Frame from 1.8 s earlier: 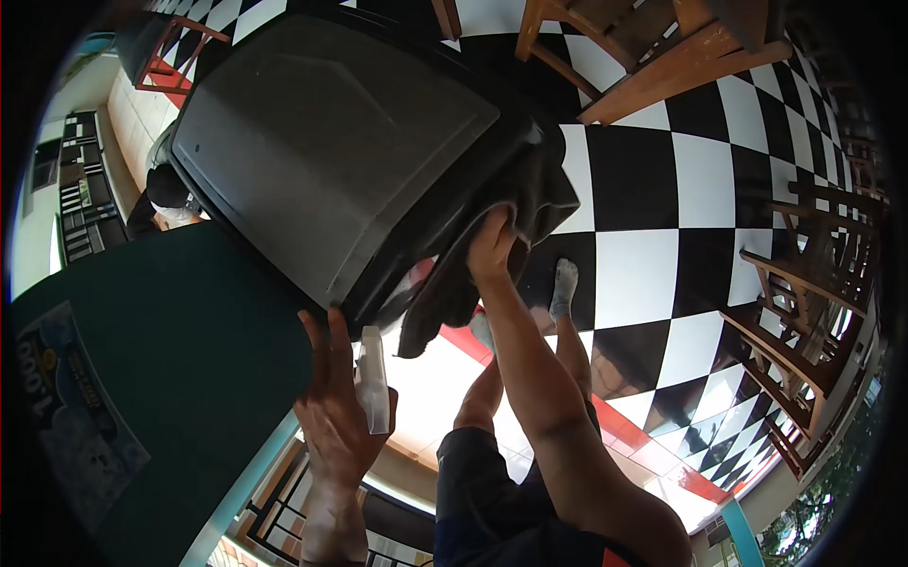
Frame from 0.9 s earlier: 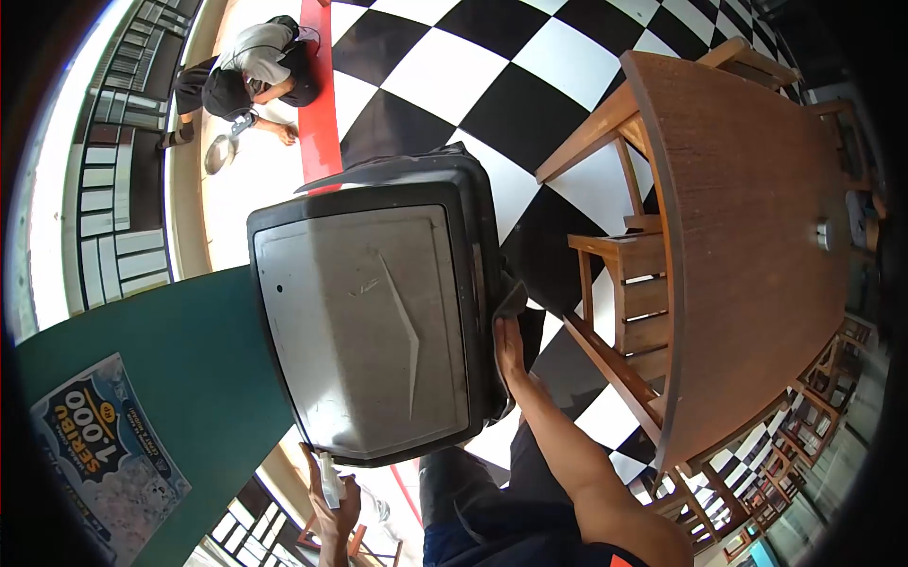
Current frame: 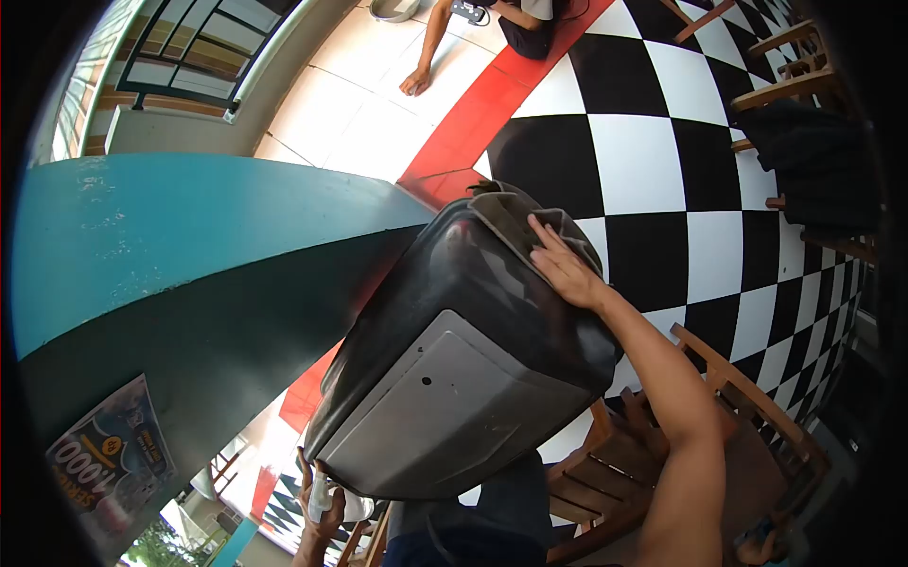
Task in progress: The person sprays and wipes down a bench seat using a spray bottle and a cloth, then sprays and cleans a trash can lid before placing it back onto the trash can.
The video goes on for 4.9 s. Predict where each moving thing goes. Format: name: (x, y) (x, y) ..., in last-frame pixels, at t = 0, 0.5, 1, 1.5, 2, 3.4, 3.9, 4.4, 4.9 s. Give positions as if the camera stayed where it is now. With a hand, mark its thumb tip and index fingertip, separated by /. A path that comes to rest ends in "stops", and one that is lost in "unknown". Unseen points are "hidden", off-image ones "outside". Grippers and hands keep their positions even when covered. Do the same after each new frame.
clear spray bottle with white trigger: (335, 502) (333, 499) (336, 500) (333, 493) (339, 472) outside outside outside outside
dark gray-brown cloth: (532, 231) (508, 308) (507, 279) (573, 470) (499, 470) outside outside outside outside
left hand: (337, 490)/(314, 453) (336, 487)/(317, 453) (334, 483)/(312, 454) (333, 480)/(321, 455) (325, 455)/(321, 432) outside outside outside outside
right hand: (527, 254)/(510, 243) (416, 371)/(418, 332) (530, 333)/(524, 308) (535, 450)/(542, 440) (524, 454)/(528, 439) outside outside outside outside

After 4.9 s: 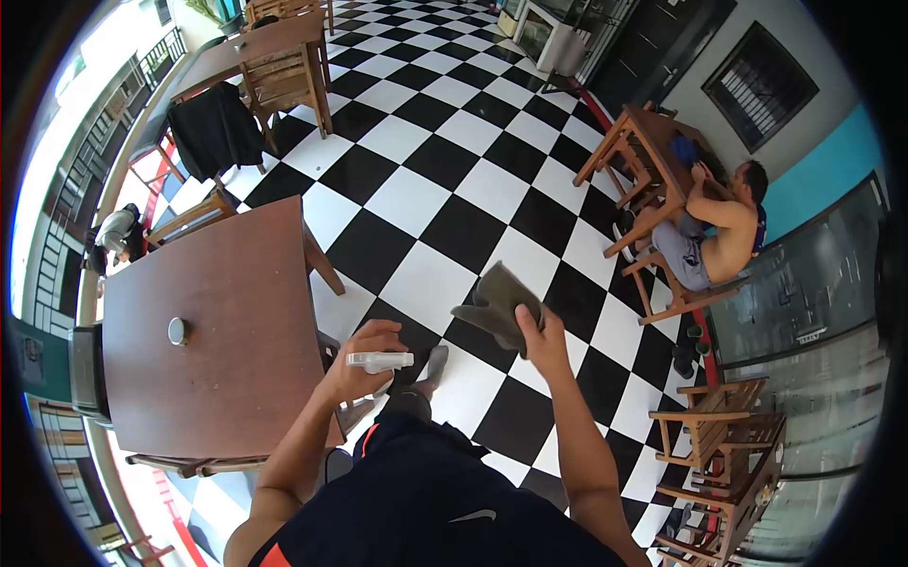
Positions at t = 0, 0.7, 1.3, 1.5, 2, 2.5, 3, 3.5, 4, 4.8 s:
clear spray bottle with white trigger: (377, 369) (473, 44) outside outside outside outside outside outside outside outside
dark gray-brown cloth: (499, 306) (504, 36) outside outside outside outside outside outside outside outside
left hand: (390, 371)/(404, 353) (472, 41)/(478, 38) outside outside outside outside outside outside outside outside
right hand: (518, 308)/(515, 305) (493, 10)/(488, 15) outside (472, 4)/(474, 6) outside outside outside outside outside outside

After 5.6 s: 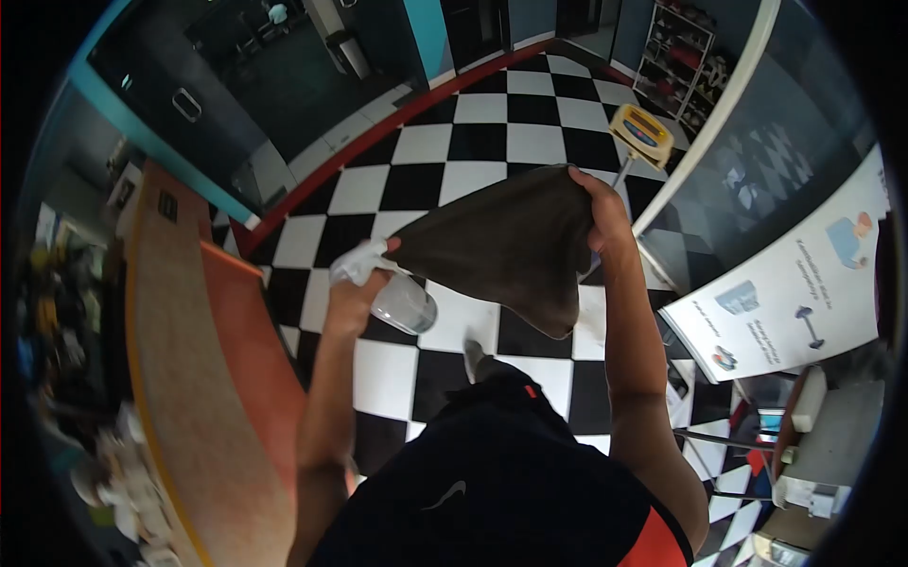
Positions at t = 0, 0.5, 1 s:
clear spray bottle with white trigger: (389, 293) (382, 85) outside
dark gray-brown cloth: (511, 244) (440, 59) (565, 4)
left hand: (386, 269)/(390, 247) (387, 79)/(390, 72) outside
right hand: (573, 167)/(556, 177) (481, 30)/(475, 38) (597, 8)/(589, 10)

